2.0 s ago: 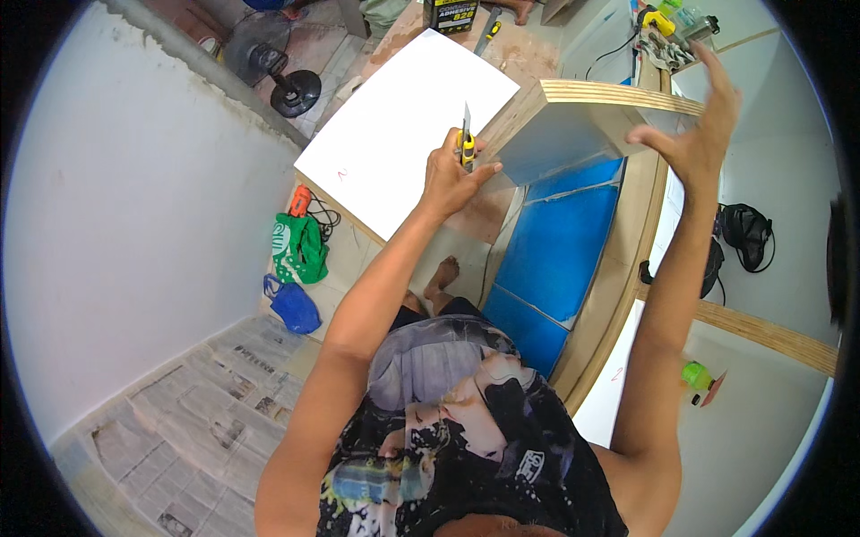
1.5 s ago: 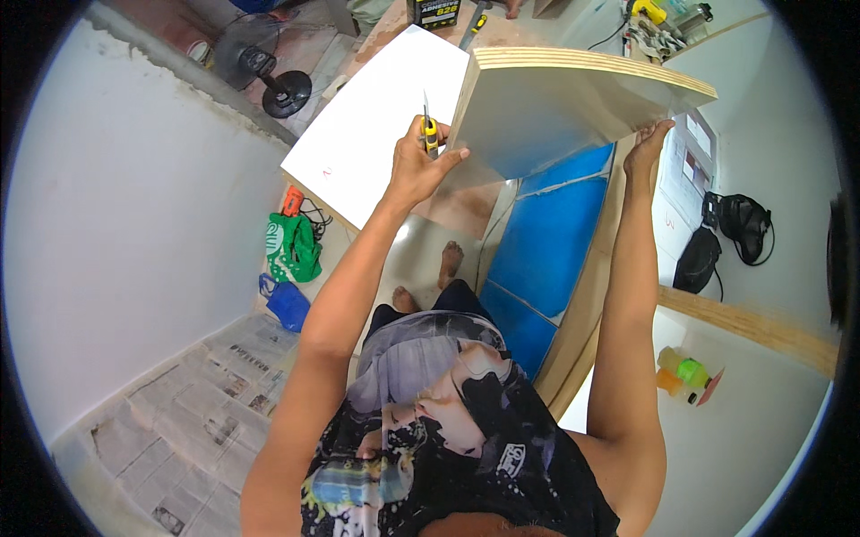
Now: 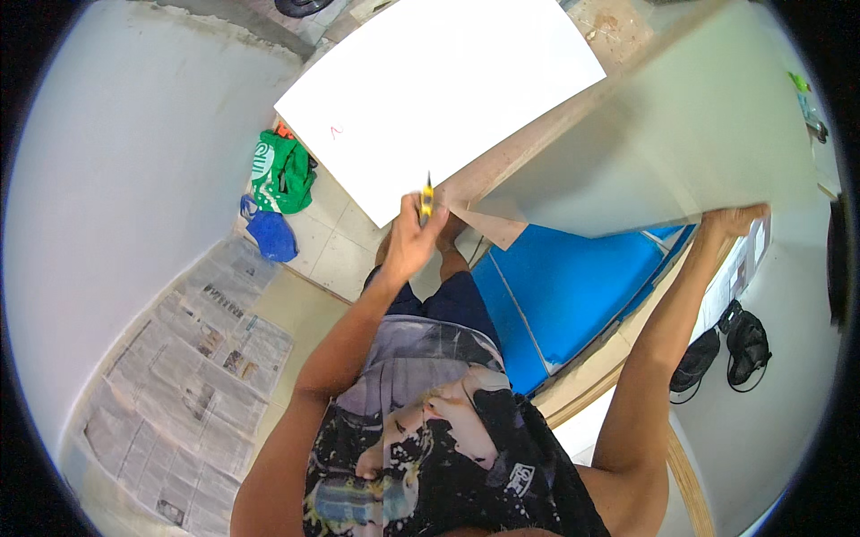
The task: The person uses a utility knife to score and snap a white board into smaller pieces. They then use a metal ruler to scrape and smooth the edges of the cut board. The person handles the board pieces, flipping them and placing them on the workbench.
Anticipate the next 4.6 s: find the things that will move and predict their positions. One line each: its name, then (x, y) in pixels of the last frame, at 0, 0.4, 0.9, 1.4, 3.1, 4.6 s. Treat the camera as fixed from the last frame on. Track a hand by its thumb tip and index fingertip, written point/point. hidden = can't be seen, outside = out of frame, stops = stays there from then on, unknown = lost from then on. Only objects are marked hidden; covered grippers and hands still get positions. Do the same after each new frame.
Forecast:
white laminated plywood board: (665, 141) (655, 141) (657, 153) (655, 157) (675, 175) (756, 297)
yellow and black utility knife: (426, 201) (450, 226) (460, 227) (463, 224) (451, 225) hidden
left hand: (445, 211)/(427, 204) (455, 230)/(445, 228) (462, 234)/(453, 231) (464, 231)/(455, 228) (448, 231)/(438, 212) unknown
right hand: (764, 201)/(756, 183) (760, 211)/(737, 196) (766, 239)/(743, 206) (763, 251)/(754, 214) (751, 285)/(733, 241) (691, 259)/(673, 194)

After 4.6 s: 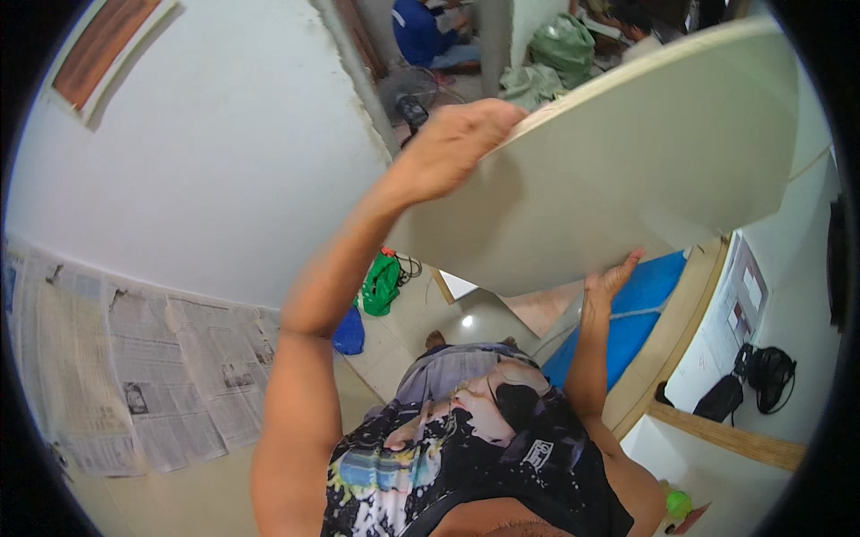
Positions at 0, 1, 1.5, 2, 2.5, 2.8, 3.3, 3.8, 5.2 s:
white laminated plywood board: (611, 181) (562, 259) (565, 273) (568, 275) (567, 287) (572, 291) (627, 251) (649, 186) (637, 244)
left hand: (493, 118)/(498, 123) (372, 303)/(374, 313) (375, 315)/(381, 328) (380, 315)/(381, 329) (386, 319)/(391, 332) (387, 320)/(393, 331) (410, 312)/(410, 317) (502, 258)/(502, 231) (547, 269)/(549, 255)
right hand: (641, 251)/(626, 231) (635, 288)/(630, 263) (634, 294)/(625, 270) (638, 296)/(631, 270) (649, 293)/(641, 263) (650, 293)/(642, 265) (648, 311)/(642, 286) (690, 290)/(682, 269) (725, 242)/(737, 223)

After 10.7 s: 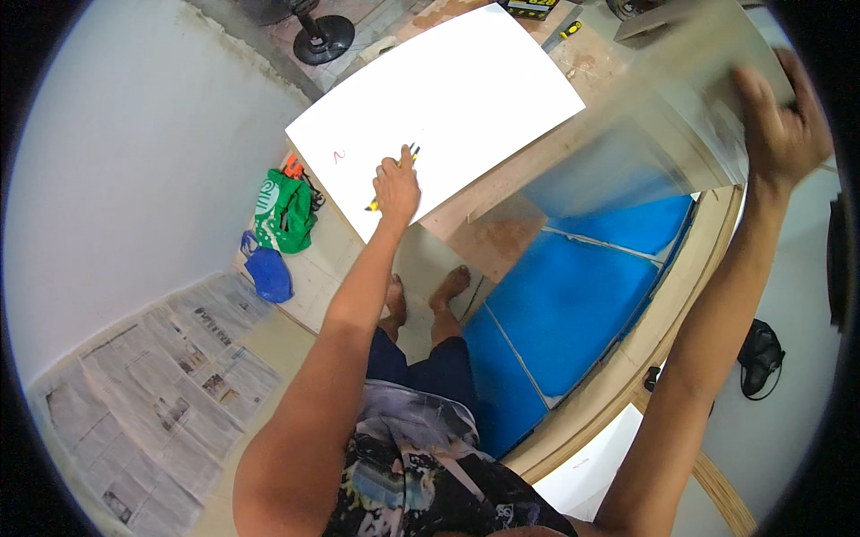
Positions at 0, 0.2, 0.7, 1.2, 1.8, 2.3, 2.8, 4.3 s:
white laminated plywood board: (632, 134) (658, 217) (645, 277) (632, 243) (641, 264) (645, 271) (644, 280) (720, 307)
left hand: (413, 173)/(404, 150) (433, 208)/(426, 189) (447, 259)/(451, 260) (455, 260)/(457, 262) (455, 256)/(464, 260) (463, 255)/(473, 258) (459, 265)/(465, 262) (498, 347)/(522, 313)
right hand: (730, 64)/(766, 45) (781, 177)/(804, 145) (682, 405)/(734, 342) (742, 299)/(776, 229) (738, 342)/(774, 280) (720, 359)/(757, 295) (739, 397)/(776, 318) (792, 431)/(823, 306)

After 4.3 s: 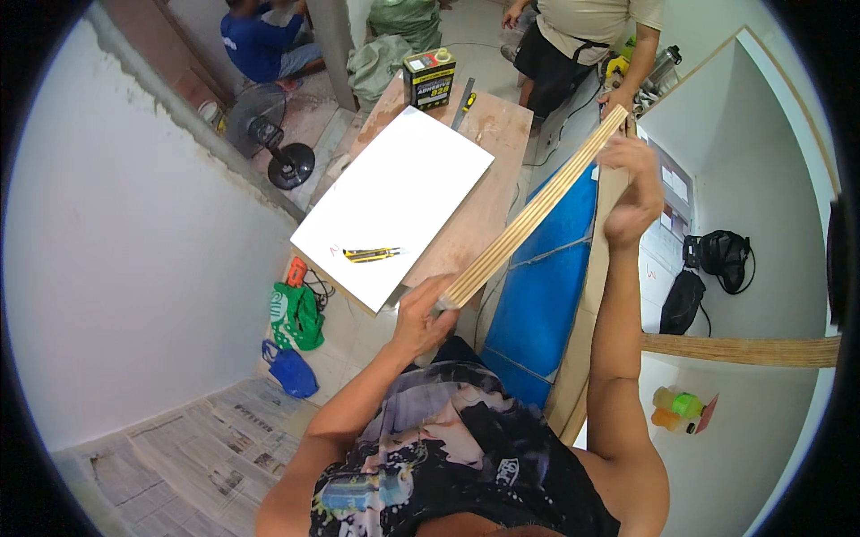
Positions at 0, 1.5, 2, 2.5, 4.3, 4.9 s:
white laminated plywood board: (537, 208) (433, 207) (390, 216) (391, 203) (386, 208) (380, 212)
left hand: (456, 308)/(457, 278) (361, 175)/(355, 174) (343, 211)/(327, 199) (341, 196)/(328, 187) (284, 257)/(305, 269) (316, 224)/(315, 240)
right hand: (609, 214)/(606, 156) (568, 263)/(546, 228) (428, 258)/(433, 257) (432, 242)/(431, 249) (434, 254)/(435, 262) (403, 293)/(407, 297)

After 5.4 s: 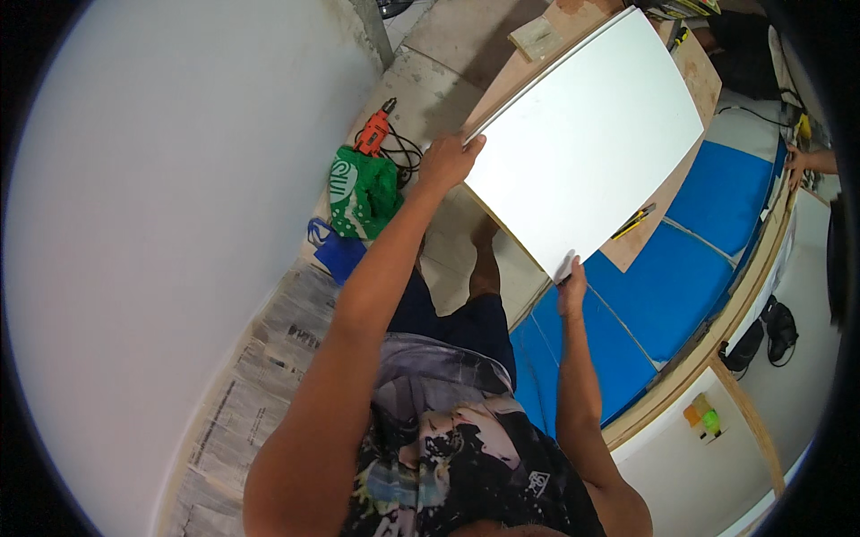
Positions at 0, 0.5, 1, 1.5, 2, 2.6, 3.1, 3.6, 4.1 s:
white laminated plywood board: (589, 145) (583, 142) (588, 151) (581, 150) (602, 164) (594, 173) stops
thin white edging strip: hidden hidden hidden hidden hidden (462, 140) (416, 209) (436, 227) (483, 212)
left hand: (486, 138)/(461, 138) (475, 136)/(445, 158) (485, 176)/(463, 204) (447, 149)/(437, 158) (476, 207)/(466, 219) (439, 199)/(435, 202) (421, 228)/(415, 220) (422, 241)/(414, 236) (468, 217)/(464, 220)
right hand: (580, 256)/(569, 252) (584, 253)/(569, 245) (599, 268)/(582, 261) (569, 264)/(548, 255) (602, 284)/(581, 275) (527, 342)/(522, 347) (528, 320)/(524, 322) (570, 303)/(579, 300) (580, 291)/(575, 283)

